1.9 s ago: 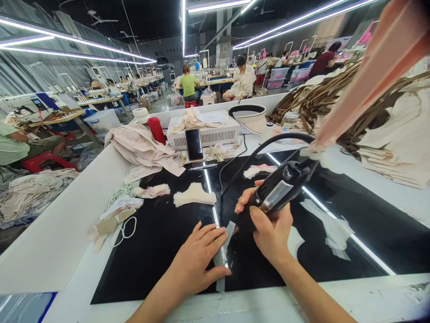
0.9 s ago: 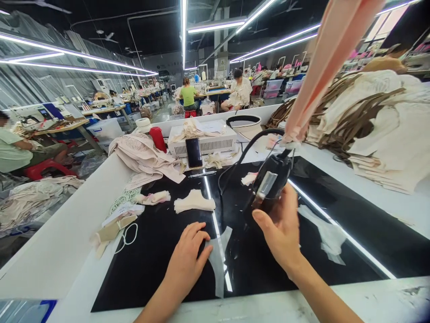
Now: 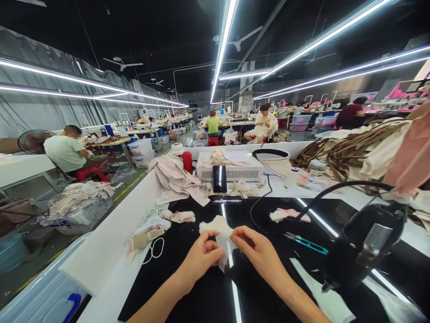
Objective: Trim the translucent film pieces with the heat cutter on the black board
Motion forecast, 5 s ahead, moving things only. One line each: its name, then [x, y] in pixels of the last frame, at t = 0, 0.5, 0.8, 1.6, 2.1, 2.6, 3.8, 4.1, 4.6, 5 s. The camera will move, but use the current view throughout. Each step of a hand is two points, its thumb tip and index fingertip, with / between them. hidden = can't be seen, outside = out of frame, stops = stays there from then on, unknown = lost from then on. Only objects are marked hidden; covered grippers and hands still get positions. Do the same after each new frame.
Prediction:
translucent film piece: [224, 246] [219, 227] [220, 226] hidden hidden hidden hidden hidden hidden hidden
translucent film piece: hidden hidden hidden hidden [320, 312] [326, 310] outside [263, 313] [253, 306] [253, 319]
left hand: [227, 247]/[220, 236] [216, 222]/[214, 221] [215, 225]/[215, 227] [284, 309]/[281, 312] outside/[307, 321] outside [284, 302]/[276, 307] [256, 289]/[247, 295] [242, 276]/[236, 283] [251, 285]/[243, 291]
right hand: [233, 235]/[233, 244] [229, 222]/[227, 228] [228, 229]/[224, 229] unknown

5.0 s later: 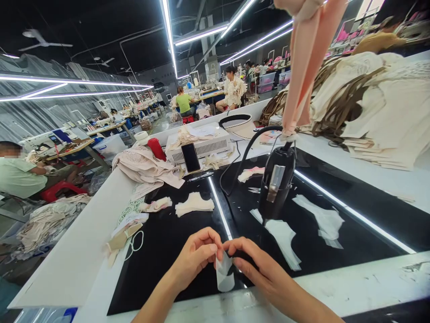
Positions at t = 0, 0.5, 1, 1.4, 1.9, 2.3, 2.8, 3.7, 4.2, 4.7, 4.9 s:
translucent film piece: [224, 269] [225, 247] [226, 248] [224, 247] stops
thin translucent film piece: hidden hidden hidden hidden hidden hidden [317, 219] [331, 207] [336, 222] [278, 265] [263, 264]
left hand: [220, 245]/[218, 250] [219, 251]/[222, 258] [213, 255]/[216, 250] [210, 255]/[213, 248] [209, 255]/[212, 246] [209, 254]/[211, 246] [260, 273]/[264, 274] [307, 245]/[319, 248] [301, 249]/[311, 257] [283, 275]/[279, 269] [266, 275]/[262, 277]
right hand: [234, 255]/[227, 257] [238, 250]/[232, 256] [327, 223]/[320, 225] [333, 235]/[328, 236] [337, 227]/[329, 228] [331, 229]/[326, 236] [334, 225]/[331, 235] [376, 202]/[359, 204] [371, 214]/[356, 223] [289, 251]/[284, 263] [285, 243]/[266, 259]

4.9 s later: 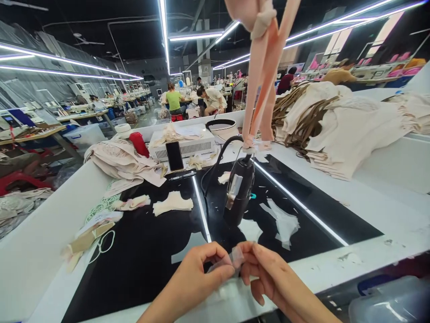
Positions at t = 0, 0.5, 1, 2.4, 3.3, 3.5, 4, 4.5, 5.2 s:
thin translucent film piece: [232, 260] [224, 265] [218, 259] [201, 268] [207, 274] [205, 271] [208, 252] [206, 248] [204, 250]
left hand: [233, 271]/[229, 273] [220, 272]/[220, 278] [207, 255]/[203, 263] [190, 253]/[186, 268] [182, 250]/[185, 260] [194, 260]/[200, 259] [204, 247]/[203, 253] [200, 240]/[197, 241] [195, 247]/[197, 254]
right hand: [251, 240]/[235, 256] [231, 253]/[229, 266] [233, 252]/[236, 265] [232, 294]/[247, 309] [211, 263]/[217, 285] [208, 260]/[214, 279] [215, 252]/[215, 257] [214, 247]/[212, 251] [213, 250]/[206, 240]

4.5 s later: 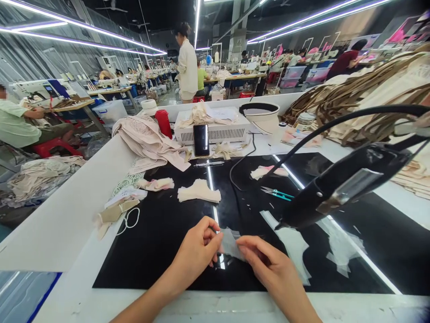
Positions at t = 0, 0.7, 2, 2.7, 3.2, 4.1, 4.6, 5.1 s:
black heat cutter: [339, 186] [339, 186] [339, 186] [339, 186] [339, 186] [274, 189] stops
translucent film piece: [230, 237] [225, 241] [227, 244] [228, 244] [233, 249] [233, 246] stops
left hand: [225, 234]/[220, 234] [216, 239]/[218, 246] [224, 247]/[232, 243] [222, 247]/[231, 241] [228, 250]/[235, 245] [226, 249]/[233, 245] stops
right hand: [240, 246]/[236, 247] [239, 249]/[230, 234] [237, 248]/[227, 235] [242, 250]/[232, 237] [295, 244]/[309, 224] [249, 207]/[259, 183] stops

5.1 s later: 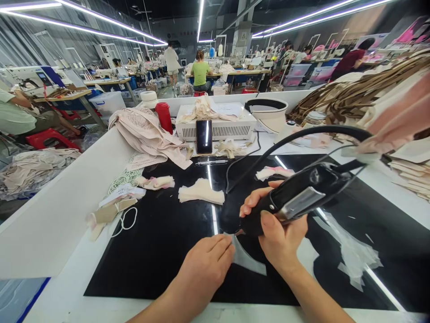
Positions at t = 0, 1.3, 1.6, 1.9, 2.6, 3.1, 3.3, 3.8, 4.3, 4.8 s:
black heat cutter: [294, 197] [275, 193] [323, 202] [370, 236] [357, 235] [353, 241] [361, 235] [354, 239] [364, 240] [356, 242]
translucent film piece: [239, 254] [239, 252] [239, 253] [237, 252] [223, 242] [223, 243] [223, 244] [222, 242] [221, 245] [221, 246]
thin translucent film piece: [239, 254] [239, 252] [239, 253] [237, 252] [223, 242] [223, 243] [223, 244] [222, 242] [221, 245] [221, 246]
left hand: [228, 253]/[235, 248] [228, 254]/[234, 249] [229, 254]/[236, 249] [228, 255]/[234, 249] [245, 269]/[250, 262] [245, 274]/[252, 269] [246, 275]/[252, 270] [251, 281]/[257, 269] [249, 281]/[257, 274] [250, 281]/[259, 277]
right hand: [258, 210]/[271, 188] [245, 199]/[256, 184] [284, 215]/[289, 192] [322, 247]/[322, 215] [307, 247]/[313, 218] [304, 253]/[312, 226] [313, 250]/[317, 221] [305, 253]/[313, 221] [310, 255]/[316, 223] [306, 252]/[311, 222]

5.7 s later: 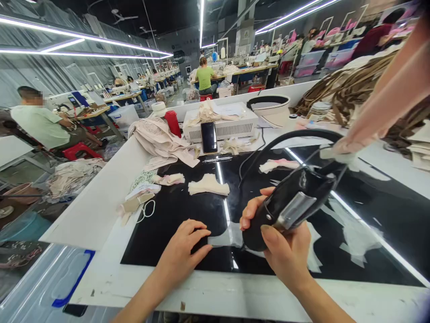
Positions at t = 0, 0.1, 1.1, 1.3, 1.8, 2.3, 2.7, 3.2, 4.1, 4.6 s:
black heat cutter: [288, 205] [273, 201] [254, 194] [241, 194] [238, 191] [241, 195] [268, 191] [286, 195] [274, 189] [275, 186]
translucent film piece: [231, 238] [227, 238] [228, 241] [226, 240] [224, 239] [223, 240] [236, 241] [236, 243] [240, 241] [240, 241]
thin translucent film piece: [231, 238] [227, 238] [228, 241] [226, 240] [224, 239] [223, 240] [236, 241] [236, 243] [240, 241] [240, 241]
left hand: [208, 243]/[212, 235] [209, 244]/[212, 239] [208, 239]/[211, 234] [209, 240]/[212, 234] [208, 240]/[213, 233] [201, 235]/[209, 232] [202, 240]/[215, 241] [222, 250]/[231, 243] [232, 264]/[239, 232] [236, 271]/[241, 231]
right hand: [259, 223]/[264, 197] [245, 221]/[250, 196] [230, 212]/[238, 191] [221, 209]/[228, 190] [217, 204]/[224, 189] [218, 211]/[224, 195] [239, 209]/[246, 188] [258, 211]/[264, 189] [246, 202]/[254, 184] [247, 202]/[255, 186]

